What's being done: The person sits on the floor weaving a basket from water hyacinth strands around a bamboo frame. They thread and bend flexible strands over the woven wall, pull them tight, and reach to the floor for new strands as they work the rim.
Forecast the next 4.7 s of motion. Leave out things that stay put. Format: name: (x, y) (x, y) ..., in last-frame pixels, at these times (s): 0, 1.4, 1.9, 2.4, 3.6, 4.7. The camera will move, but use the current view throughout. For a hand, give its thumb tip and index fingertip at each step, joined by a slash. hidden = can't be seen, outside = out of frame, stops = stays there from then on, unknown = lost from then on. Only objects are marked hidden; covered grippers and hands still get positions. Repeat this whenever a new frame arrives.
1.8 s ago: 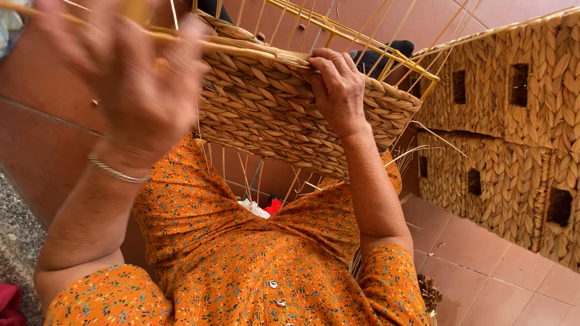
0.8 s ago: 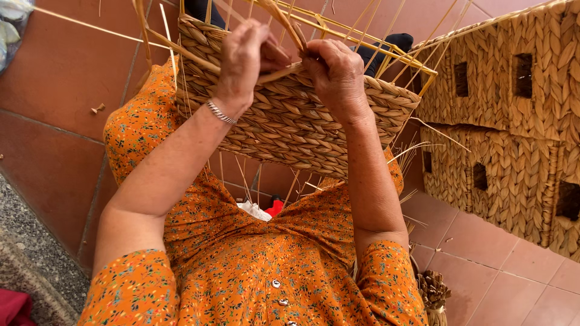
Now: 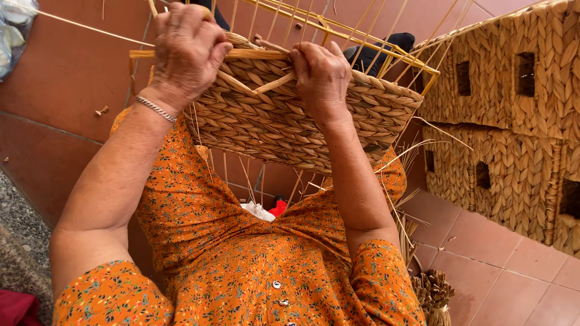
partly woven basket on yellow frame: (295, 101) hidden hidden (353, 134) (309, 113) (313, 115)
long water hyacinth strand: hidden hidden (405, 244) (419, 203) (92, 19) (184, 42)
right hand: (295, 50)/(299, 49) (424, 212)/(419, 212) (393, 234)/(392, 229) (414, 230)/(428, 232) (317, 76)/(322, 70) (316, 62)/(311, 59)

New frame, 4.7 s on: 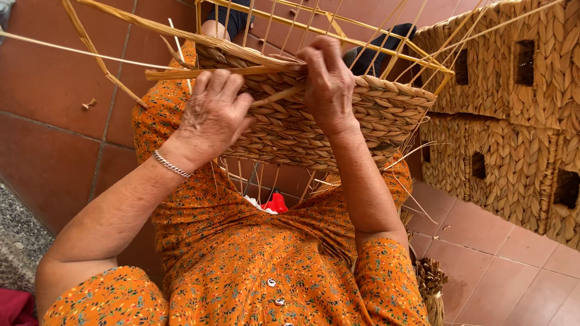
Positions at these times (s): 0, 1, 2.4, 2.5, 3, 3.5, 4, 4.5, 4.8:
long water hyacinth strand: (172, 32) (177, 37) (156, 50) (155, 51) (147, 50) (208, 32) (206, 31) (159, 42) (141, 52)
left hand: (252, 121)/(247, 101) (274, 105)/(278, 94) (241, 60)/(237, 64) (236, 65)/(233, 67) (240, 75)/(225, 66) (275, 65)/(275, 53) (267, 35)/(273, 42) (246, 68)/(232, 31) (219, 61)/(211, 47)
right hand: (311, 52)/(305, 48) (307, 66)/(312, 63) (298, 53)/(304, 56) (297, 51)/(304, 54) (294, 63)/(284, 51) (294, 59)/(298, 54) (297, 56)/(298, 52) (280, 56)/(280, 54) (283, 45)/(290, 50)

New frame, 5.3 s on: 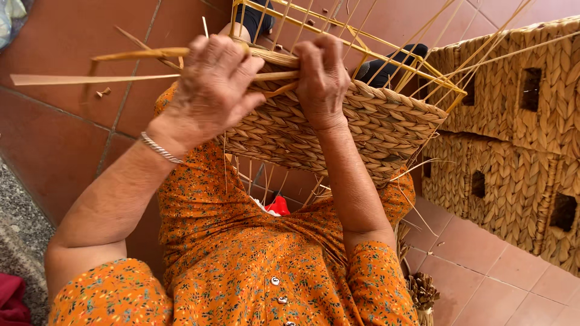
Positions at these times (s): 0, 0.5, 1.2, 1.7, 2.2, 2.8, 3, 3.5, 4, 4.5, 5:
long water hyacinth strand: (177, 53) (245, 32) (281, 19) (260, 31) (142, 49) (225, 46) (236, 8) outside outside (194, 20) (192, 29)
left hand: (247, 89)/(249, 64) (221, 43)/(223, 31) (268, 25)/(271, 33) (258, 51)/(255, 10) (234, 52)/(220, 45) (209, 46)/(202, 38) (227, 27)/(225, 19) (280, 22)/(276, 14) (203, 2)/(240, 36) (228, 34)/(215, 31) (213, 44)/(203, 21)
right hand: (303, 48)/(303, 45) (297, 62)/(299, 54) (306, 51)/(309, 49) (292, 56)/(293, 52) (295, 43)/(302, 40) (277, 62)/(276, 46) (283, 48)/(286, 41) (292, 49)/(295, 47) (279, 39)/(282, 35) (276, 39)/(282, 42) (279, 35)/(294, 24)

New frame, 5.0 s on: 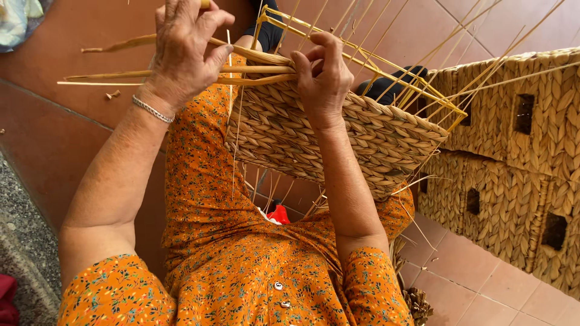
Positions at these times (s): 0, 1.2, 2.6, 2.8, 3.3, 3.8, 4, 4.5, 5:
long water hyacinth strand: (213, 41) (279, 19) (234, 43) (206, 30) (150, 6) (278, 3) (284, 6) outside outside
left hand: (231, 56)/(225, 34) (297, 19)/(283, 17) (234, 44)/(222, 31) (245, 83)/(227, 58) (232, 38)/(236, 30) (265, 15)/(264, 26) (256, 15)/(251, 16) (270, 29)/(274, 26) (267, 29)/(278, 26)
right hand: (294, 51)/(309, 42) (291, 54)/(293, 50) (278, 39)/(295, 22) (274, 36)/(272, 29) (269, 45)/(272, 41) (280, 39)/(288, 21) (282, 40)/(293, 20) (268, 45)/(273, 31) (264, 15)/(275, 18)

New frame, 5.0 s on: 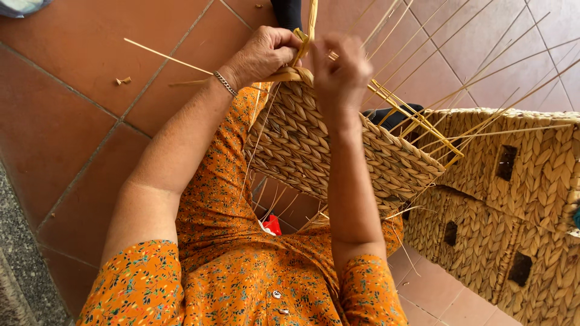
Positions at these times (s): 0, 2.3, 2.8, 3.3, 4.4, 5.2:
long water hyacinth strand: (313, 18) (265, 37) (256, 26) (275, 18) (234, 35) (256, 29)
right hand: (304, 39)/(312, 42) (325, 76)/(334, 66) (276, 79)/(283, 63) (286, 85)/(288, 75) (379, 119)/(384, 121) (367, 126)/(370, 131)

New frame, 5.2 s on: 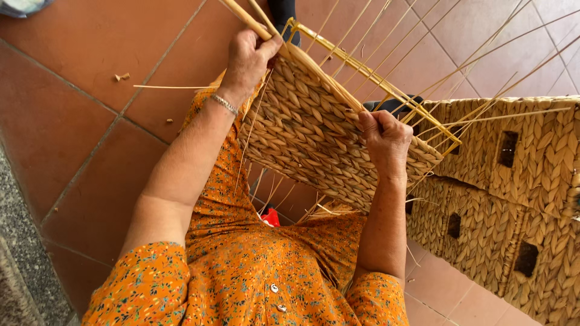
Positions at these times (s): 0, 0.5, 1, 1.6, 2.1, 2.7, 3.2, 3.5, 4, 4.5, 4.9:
long water hyacinth strand: (246, 18) (285, 11) hidden hidden (339, 59) (331, 172) (315, 143) (314, 126) (382, 118) (312, 8) (394, 35)
left hand: (283, 35)/(284, 38) (292, 28)/(285, 27) (294, 24)/(297, 22) (288, 28)/(292, 17) (288, 38)/(283, 18) (286, 36)/(280, 23) (290, 38)/(289, 35) (289, 40)/(286, 28) (295, 65)/(298, 59) (302, 40)/(297, 33) (309, 58)/(317, 44)
right hand: (362, 113)/(365, 118) (346, 91)/(354, 84) (316, 46)/(318, 40) (291, 50)/(299, 37) (264, 46)/(253, 16) (257, 54)/(257, 49) (339, 101)/(348, 112) (339, 111)/(353, 103) (348, 82)/(346, 89) (329, 34)/(329, 24) (293, 63)/(296, 62)

